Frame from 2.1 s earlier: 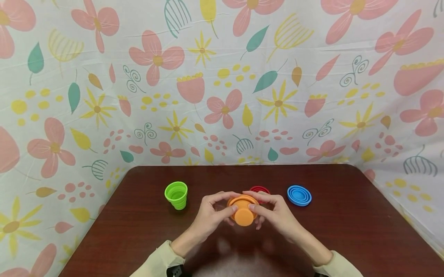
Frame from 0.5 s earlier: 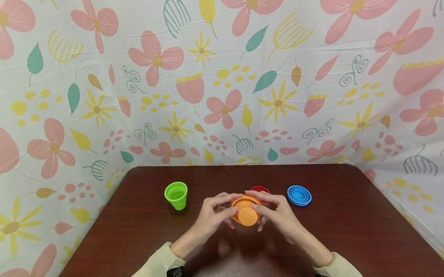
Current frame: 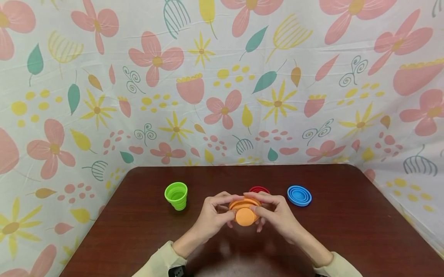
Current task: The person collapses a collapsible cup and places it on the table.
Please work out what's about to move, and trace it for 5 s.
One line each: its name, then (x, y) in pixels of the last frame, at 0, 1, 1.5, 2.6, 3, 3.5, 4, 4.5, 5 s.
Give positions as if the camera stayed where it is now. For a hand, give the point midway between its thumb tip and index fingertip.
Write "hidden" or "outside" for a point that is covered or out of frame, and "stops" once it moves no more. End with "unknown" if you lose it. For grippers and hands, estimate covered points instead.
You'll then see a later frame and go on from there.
left hand: (248, 205) (246, 196) (246, 198) (248, 203) stops

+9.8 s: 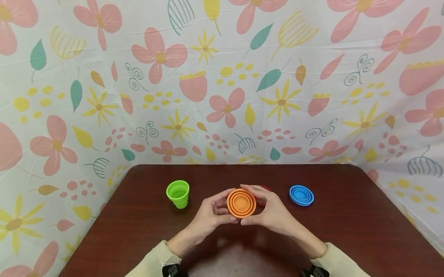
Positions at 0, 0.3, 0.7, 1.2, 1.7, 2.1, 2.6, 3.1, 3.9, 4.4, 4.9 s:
orange collapsible cup: (241, 203) (231, 201) (224, 199) (224, 196) (222, 195) (221, 195) (223, 197) stops
left hand: (244, 204) (235, 200) (226, 201) (226, 200) (226, 197) (224, 197) (224, 196) (225, 195) (231, 204) (230, 214) (207, 208)
right hand: (247, 202) (240, 199) (235, 197) (233, 194) (231, 192) (231, 193) (232, 195) (233, 195) (245, 206) (244, 215) (227, 208)

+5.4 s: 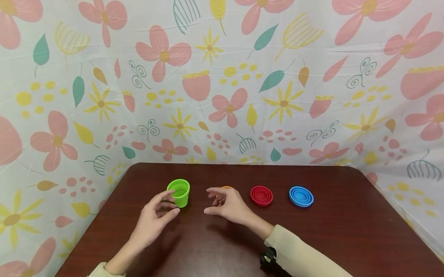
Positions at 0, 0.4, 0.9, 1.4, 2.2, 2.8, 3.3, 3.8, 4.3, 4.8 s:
green collapsible cup: (179, 193) (179, 193) (179, 193) (182, 194) (187, 194) (199, 195) (209, 199) (220, 202) (230, 204) (237, 205)
left hand: (185, 202) (177, 195) (179, 192) (182, 193) (188, 192) (200, 193) (210, 196) (220, 199) (230, 201) (238, 202)
right hand: (212, 201) (203, 195) (195, 189) (194, 190) (199, 191) (211, 192) (221, 196) (232, 199) (242, 201) (249, 202)

